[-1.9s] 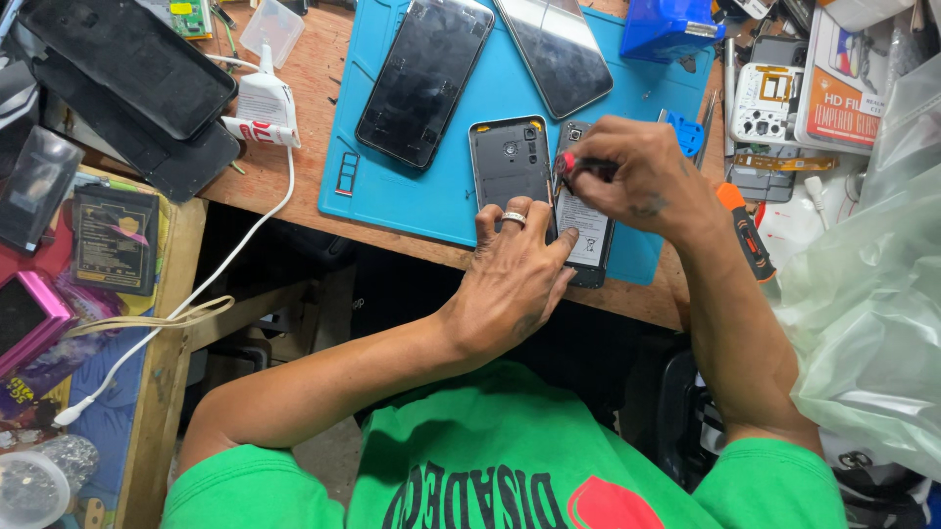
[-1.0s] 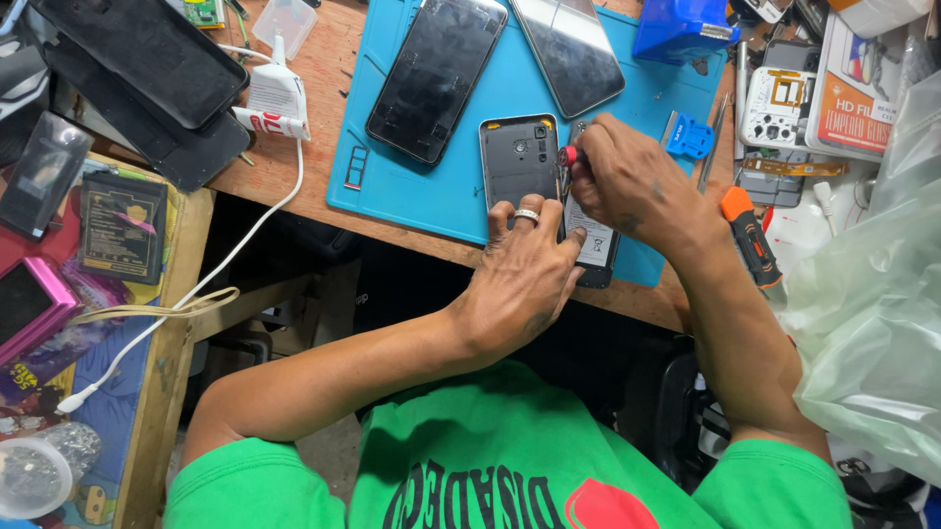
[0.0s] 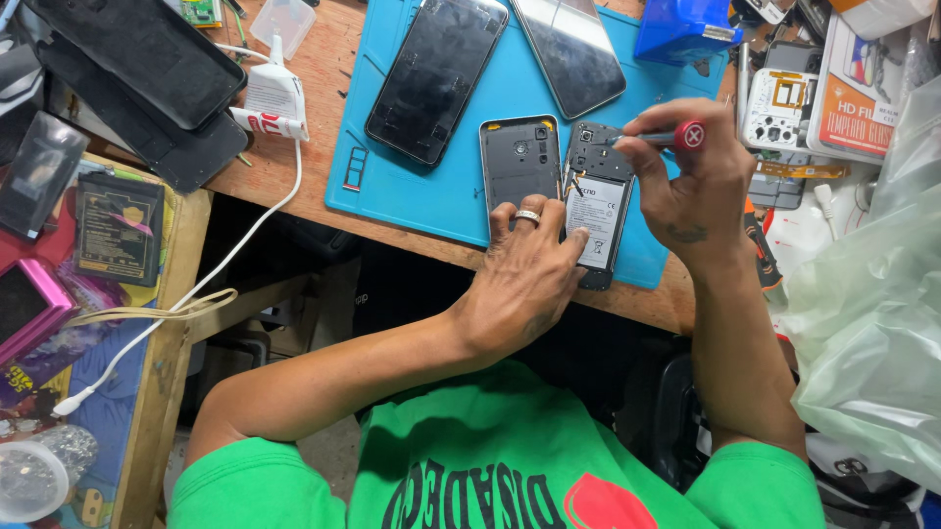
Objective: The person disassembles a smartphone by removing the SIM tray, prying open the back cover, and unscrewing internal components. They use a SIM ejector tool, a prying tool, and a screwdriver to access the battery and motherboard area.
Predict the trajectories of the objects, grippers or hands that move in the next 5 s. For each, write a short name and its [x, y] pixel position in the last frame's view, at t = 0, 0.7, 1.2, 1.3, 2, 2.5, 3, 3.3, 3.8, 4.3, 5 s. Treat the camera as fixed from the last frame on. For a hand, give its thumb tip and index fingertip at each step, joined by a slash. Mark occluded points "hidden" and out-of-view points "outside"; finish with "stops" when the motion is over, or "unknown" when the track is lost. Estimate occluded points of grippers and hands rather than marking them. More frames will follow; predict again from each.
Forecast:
red-capped precision screwdriver: [653, 140] [635, 147] [623, 146] [625, 143] [618, 150] [607, 140] [613, 136] [616, 135] [588, 157] [645, 136] [637, 147]
left hand: [575, 270]/[577, 231] [574, 249]/[568, 228] [517, 202]/[515, 184] [500, 189]/[498, 171] [469, 181]/[471, 165] [465, 177]/[469, 164] [465, 175]/[469, 163] [466, 175]/[470, 163] [525, 207]/[518, 187] [505, 201]/[507, 188] [493, 191]/[492, 182]
right hand: [628, 136]/[659, 112] [595, 146]/[648, 97] [592, 151]/[631, 97] [603, 158]/[643, 89] [602, 149]/[636, 98] [594, 152]/[630, 96] [604, 142]/[640, 85] [595, 143]/[645, 86] [579, 169]/[637, 105] [620, 142]/[669, 91] [620, 155]/[655, 109]

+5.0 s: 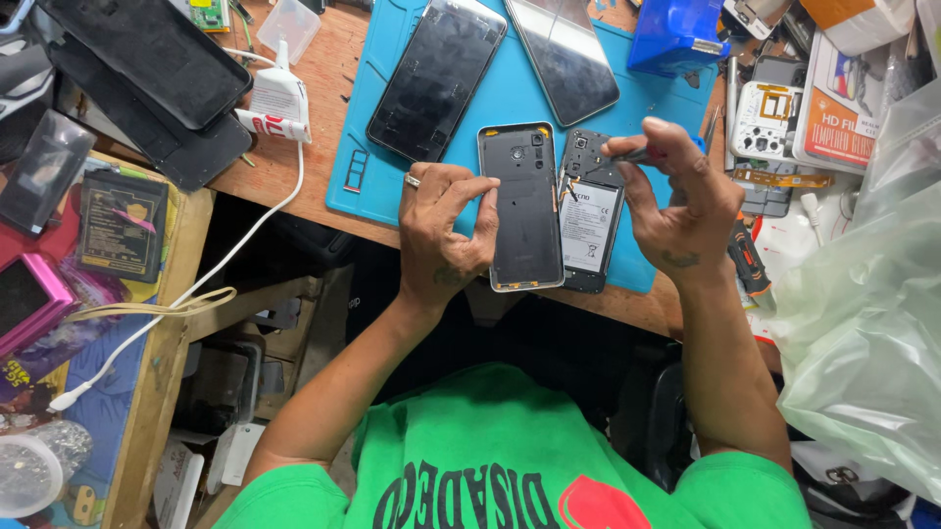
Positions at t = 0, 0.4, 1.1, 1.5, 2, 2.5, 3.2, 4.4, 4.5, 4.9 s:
red-capped precision screwdriver: [632, 154] [633, 151] [639, 149] [643, 149] [622, 166] [648, 148] [623, 132] [614, 121] [609, 121] [525, 119]
left hand: [491, 195]/[492, 186] [490, 192]/[488, 179] [486, 192]/[487, 178] [485, 191]/[488, 179] [526, 215]/[515, 187] [524, 218]/[520, 203] [508, 201]/[507, 191] [503, 196]/[500, 188] [503, 196]/[500, 189] [491, 188]/[495, 171]
right hand: [616, 162]/[650, 118] [627, 167]/[661, 116] [619, 161]/[671, 110] [617, 152]/[674, 103] [619, 170]/[674, 120] [636, 152]/[699, 113] [613, 133]/[661, 90] [614, 126]/[646, 76] [601, 134]/[637, 82] [597, 120]/[605, 101]

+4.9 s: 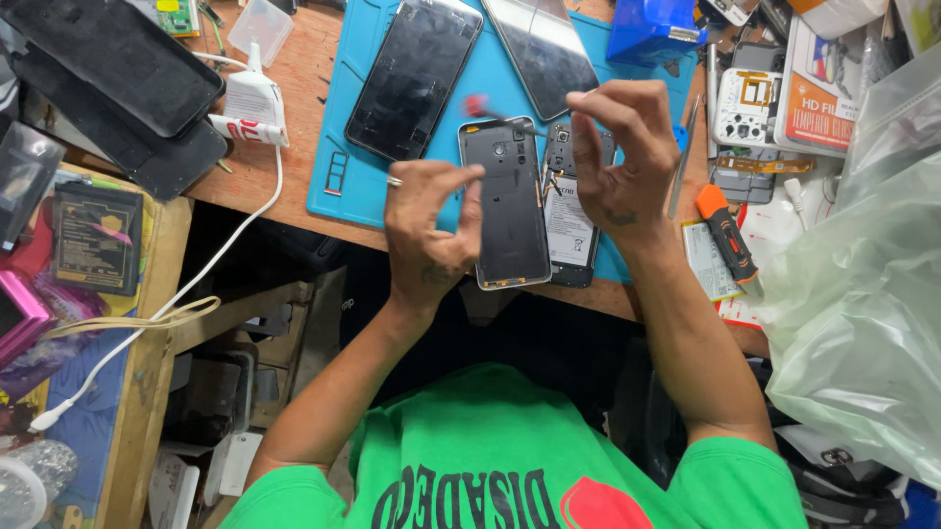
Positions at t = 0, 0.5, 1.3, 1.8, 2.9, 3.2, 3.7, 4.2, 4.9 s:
red-capped precision screwdriver: [503, 118] [503, 118] [529, 138] [643, 88] [677, 70] [682, 71] [742, 62] [669, 114] [633, 84]
black smartphone with worn screen: [413, 78] [413, 78] [413, 78] [423, 69] [413, 64] [412, 67] [417, 73] [420, 46] [370, 39]
left hand: [473, 188]/[475, 171] [420, 173]/[418, 146] [485, 143]/[486, 101] [453, 94]/[388, 8] [443, 91]/outside [447, 99]/outside [441, 89]/[376, 8] [464, 78]/outside outside
right hand: [576, 116]/[582, 96] [578, 114]/[584, 94] [556, 127]/[550, 110] [611, 112]/[610, 102] [638, 100]/[636, 90] [645, 101]/[642, 87] [675, 91]/[672, 83] [623, 128]/[619, 121] [598, 100]/[579, 109]

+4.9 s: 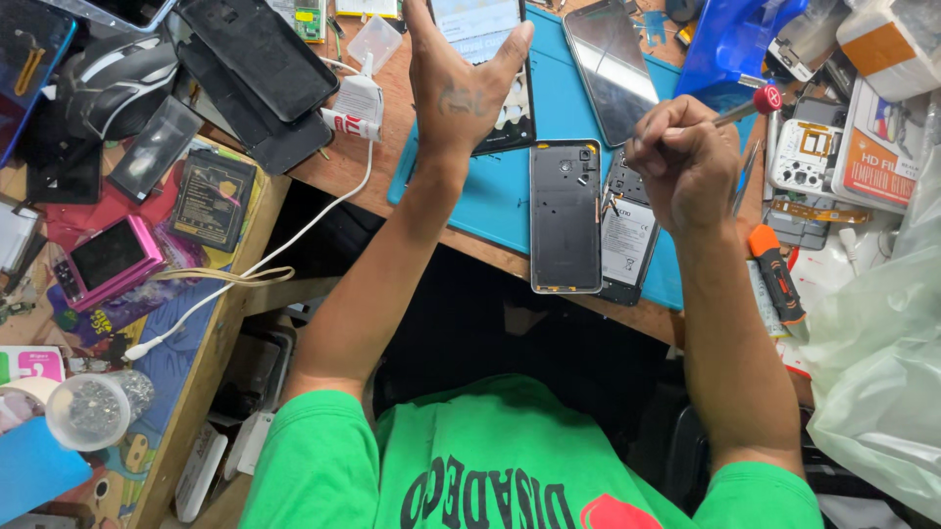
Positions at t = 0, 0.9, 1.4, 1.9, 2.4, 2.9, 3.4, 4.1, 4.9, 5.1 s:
red-capped precision screwdriver: [713, 123] [750, 128] [769, 120] [740, 144] [727, 160] [686, 155] [680, 155] [663, 135] [658, 139] [656, 142]
black smartphone with worn screen: [482, 62] [473, 39] [456, 31] [444, 31] [441, 40] stops
left hand: [528, 31]/outside [512, 12]/outside [493, 28]/outside [483, 31]/outside [581, 122]/[587, 104] [572, 108]/[580, 97] [567, 112]/[576, 99] stops
right hand: [677, 135]/[658, 141] [706, 141]/[689, 146] [705, 132]/[688, 131] [695, 158]/[685, 168] [707, 158]/[695, 152] [656, 156]/[716, 117] [650, 153]/[704, 113] [652, 141]/[680, 91] [657, 143]/[687, 102] [643, 143]/[676, 105]

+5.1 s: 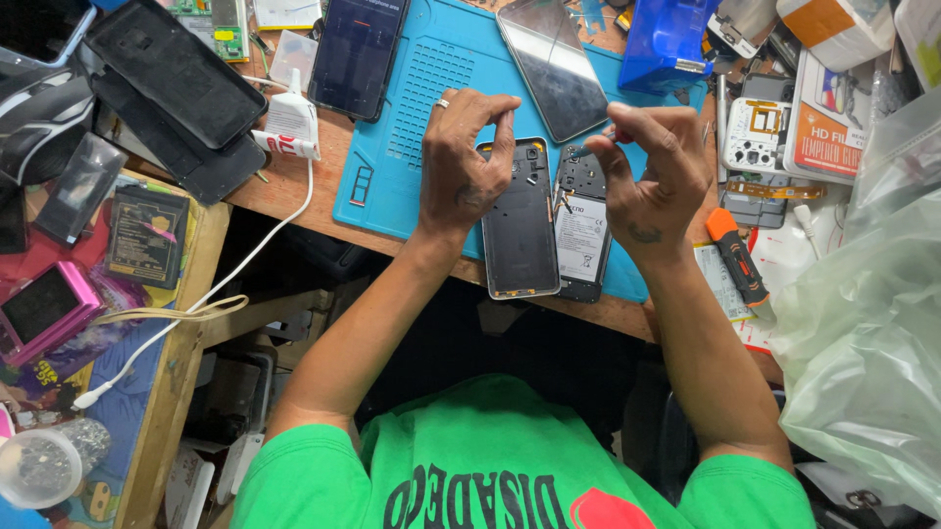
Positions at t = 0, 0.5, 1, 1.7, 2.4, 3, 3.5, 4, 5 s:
red-capped precision screwdriver: [600, 137] [602, 136] [628, 128] [652, 126] [652, 126] [618, 122] [617, 125] [606, 126] [619, 122]
left hand: [507, 115]/[516, 102] [510, 117]/[519, 105] [560, 161]/[559, 149] [570, 157]/[561, 151] [531, 178]/[522, 173] [517, 195]/[518, 182] [543, 149]/[550, 136] [551, 90]/[558, 83] [541, 96]/[547, 90]
right hand: [588, 138]/[615, 97] [600, 138]/[638, 85] [620, 128]/[676, 83] [644, 124]/[708, 82] [640, 123]/[699, 80] [609, 123]/[654, 76] [597, 115]/[648, 74] [593, 127]/[624, 88] [598, 126]/[643, 76]

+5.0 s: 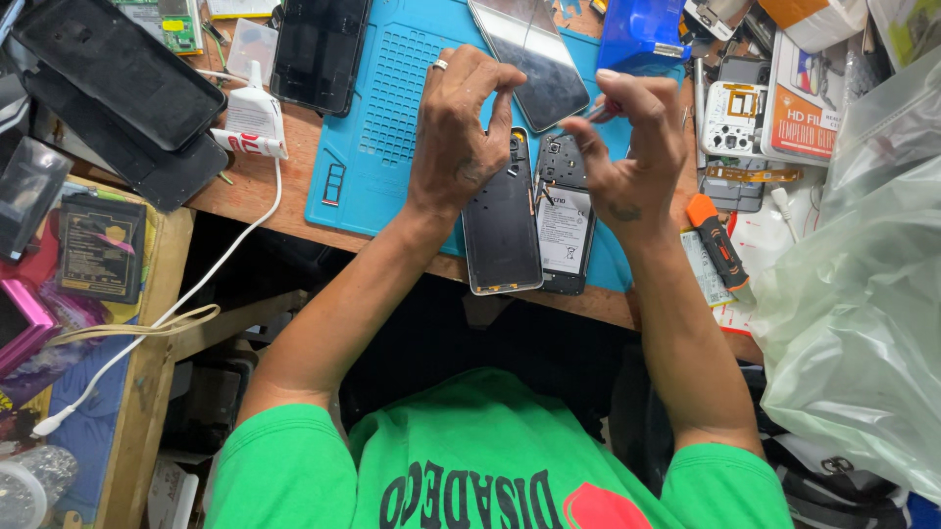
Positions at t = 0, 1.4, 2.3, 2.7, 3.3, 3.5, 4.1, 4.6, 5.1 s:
red-capped precision screwdriver: [588, 115] [623, 114] [614, 122] [617, 118] [609, 116] [613, 113] [613, 116] [614, 111] [632, 117]
left hand: [509, 89]/[515, 83] [541, 148]/[527, 144] [543, 105]/[547, 95] [513, 82]/[514, 76] [514, 87]/[517, 81] [514, 87]/[517, 80] [519, 89]/[522, 83] [520, 91]/[523, 85] [558, 146]/[552, 123]
right hand: [568, 120]/[611, 68] [622, 116]/[689, 73] [607, 114]/[647, 68] [608, 110]/[650, 66] [590, 117]/[620, 73] [609, 112]/[638, 69] [610, 112]/[647, 60] [606, 115]/[650, 62] [633, 107]/[685, 68]

